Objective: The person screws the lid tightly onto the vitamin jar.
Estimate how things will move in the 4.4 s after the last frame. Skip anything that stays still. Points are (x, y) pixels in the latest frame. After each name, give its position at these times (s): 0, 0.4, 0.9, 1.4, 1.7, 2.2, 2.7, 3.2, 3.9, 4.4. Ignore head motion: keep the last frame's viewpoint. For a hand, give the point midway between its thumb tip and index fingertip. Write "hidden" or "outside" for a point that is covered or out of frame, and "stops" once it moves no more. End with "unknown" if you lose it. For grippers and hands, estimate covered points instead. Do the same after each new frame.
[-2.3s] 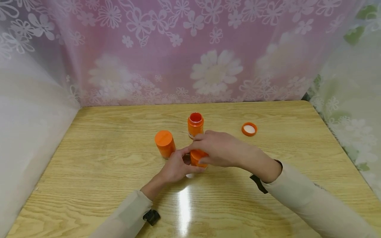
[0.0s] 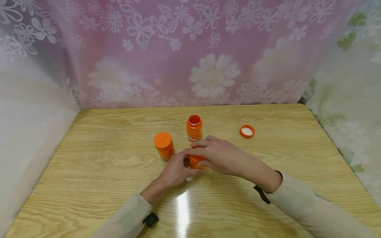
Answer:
left hand: (205, 161) (192, 167) (164, 149) (155, 121) (153, 115) (163, 117) (178, 121) (189, 123) (195, 123) (197, 125)
right hand: (197, 160) (198, 159) (196, 158) (222, 131) (236, 125) (245, 126) (245, 130) stops

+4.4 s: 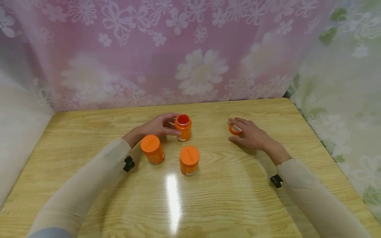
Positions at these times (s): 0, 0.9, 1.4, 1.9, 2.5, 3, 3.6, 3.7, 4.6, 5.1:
orange vitamin jar: (183, 128) (169, 130) (158, 130) stops
orange screw lid with white liner: (235, 129) (237, 130) (238, 131) (236, 130) (236, 126) (228, 115) (210, 109) (207, 108) (168, 113) (155, 112)
left hand: (186, 124) (174, 129) (162, 128) (159, 127) stops
right hand: (234, 129) (237, 131) (237, 131) (235, 130) (236, 125) (226, 116) (208, 112) (206, 112) (168, 116) (154, 116)

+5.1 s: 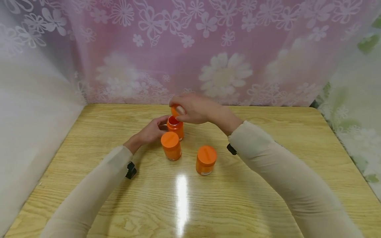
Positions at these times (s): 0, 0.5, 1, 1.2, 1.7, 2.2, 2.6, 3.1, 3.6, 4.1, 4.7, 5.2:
orange screw lid with white liner: (178, 110) (173, 109) (174, 109) (174, 111) (175, 115) (174, 118) stops
right hand: (177, 114) (171, 112) (176, 112) (178, 113) (177, 117) (175, 120) (176, 121) (173, 114) (172, 122) (174, 122) stops

